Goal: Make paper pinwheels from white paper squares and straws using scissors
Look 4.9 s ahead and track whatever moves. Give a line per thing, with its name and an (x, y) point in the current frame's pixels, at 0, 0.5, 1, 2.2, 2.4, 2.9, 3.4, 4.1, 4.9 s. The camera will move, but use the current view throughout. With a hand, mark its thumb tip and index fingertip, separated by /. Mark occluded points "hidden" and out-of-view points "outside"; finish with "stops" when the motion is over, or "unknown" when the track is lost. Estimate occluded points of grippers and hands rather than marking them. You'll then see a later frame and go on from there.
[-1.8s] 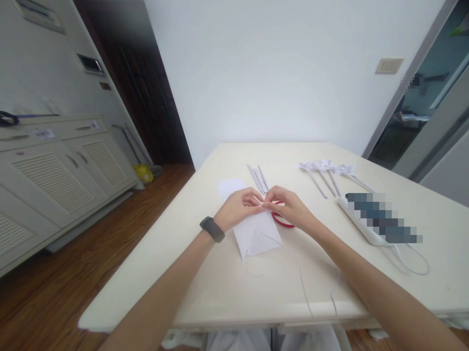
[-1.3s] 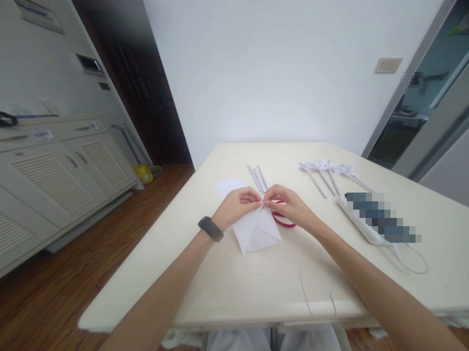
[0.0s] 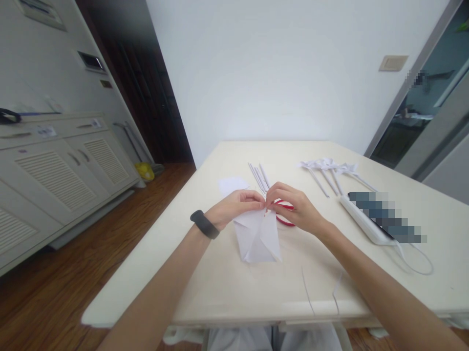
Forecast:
creased white paper square: (258, 235) (259, 233) (260, 230) (260, 230) (260, 230) (259, 230) (258, 224) (263, 217) (262, 213)
left hand: (267, 205)/(268, 206) (267, 203)/(267, 204) (268, 202)/(265, 197) (269, 202)/(266, 190) (269, 202)/(266, 189) (269, 202)/(265, 188) (270, 201)/(268, 198) (269, 196)/(270, 196) (269, 196)/(271, 197)
right hand: (272, 206)/(267, 211) (273, 205)/(267, 210) (274, 203)/(270, 206) (270, 203)/(270, 202) (270, 203)/(270, 202) (271, 202)/(271, 204) (272, 197)/(272, 200) stops

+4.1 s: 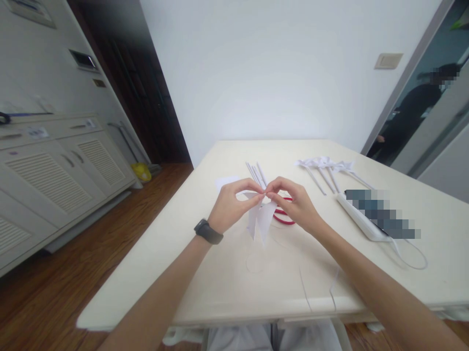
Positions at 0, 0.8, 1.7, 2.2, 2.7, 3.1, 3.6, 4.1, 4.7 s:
creased white paper square: (259, 216) (259, 212) (253, 207) (253, 208) (250, 211) (246, 211) (250, 210) (248, 211) (252, 209)
red-handled scissors: (280, 209) (280, 209) (278, 208) (278, 196) (274, 199) (273, 198) (274, 197) (273, 197) (278, 199)
left hand: (265, 195)/(267, 195) (265, 195)/(267, 196) (259, 189)/(259, 191) (257, 188)/(258, 188) (256, 190)/(258, 189) (256, 190)/(258, 189) (257, 190)/(259, 189) stops
right hand: (270, 194)/(268, 197) (270, 194)/(269, 196) (282, 210)/(286, 209) (268, 200)/(278, 194) (263, 204)/(275, 196) (264, 203)/(274, 196) (265, 203)/(275, 195) (264, 204)/(276, 196) (276, 201)/(282, 200)

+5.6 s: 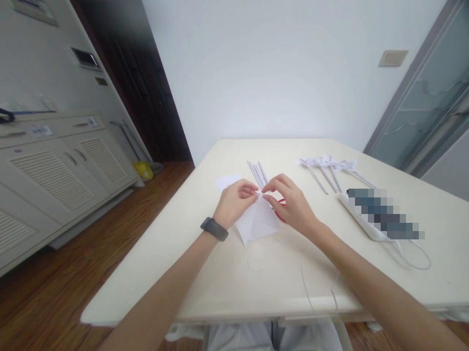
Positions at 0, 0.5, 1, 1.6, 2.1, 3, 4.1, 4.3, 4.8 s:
creased white paper square: (256, 219) (258, 222) (260, 223) (268, 216) (264, 208) (264, 203) (263, 194) stops
left hand: (259, 196)/(258, 191) (260, 196)/(259, 191) (260, 200)/(261, 191) (265, 210)/(268, 213) (264, 207)/(266, 202) (262, 198)/(262, 193) (262, 193)/(262, 189) (262, 194)/(263, 187) (265, 195)/(264, 185)

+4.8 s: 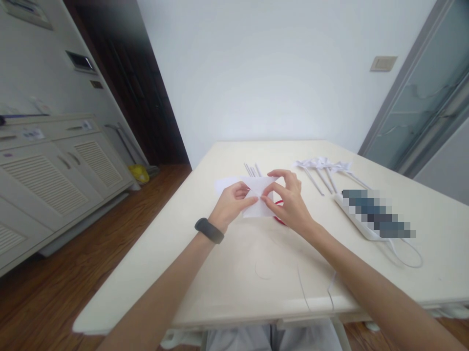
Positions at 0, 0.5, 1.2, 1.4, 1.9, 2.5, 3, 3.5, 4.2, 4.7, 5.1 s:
creased white paper square: (259, 197) (260, 196) (260, 200) (261, 198) (261, 204) (258, 222) (261, 222) (263, 221) (257, 221) (256, 226) (257, 227)
left hand: (261, 197)/(260, 187) (259, 197)/(258, 188) (260, 200)/(262, 188) (257, 202)/(263, 188) (258, 191)/(260, 189) (265, 202)/(267, 200) (262, 197)/(262, 200) (260, 195)/(263, 201) stops
right hand: (266, 197)/(267, 197) (277, 186)/(276, 175) (277, 183)/(274, 184) (278, 182)/(275, 185) (278, 184)/(273, 186) (264, 198)/(259, 198) (266, 196)/(262, 196) (268, 196)/(261, 197) (266, 197)/(262, 198) (265, 200)/(264, 202) (264, 201)/(263, 204)

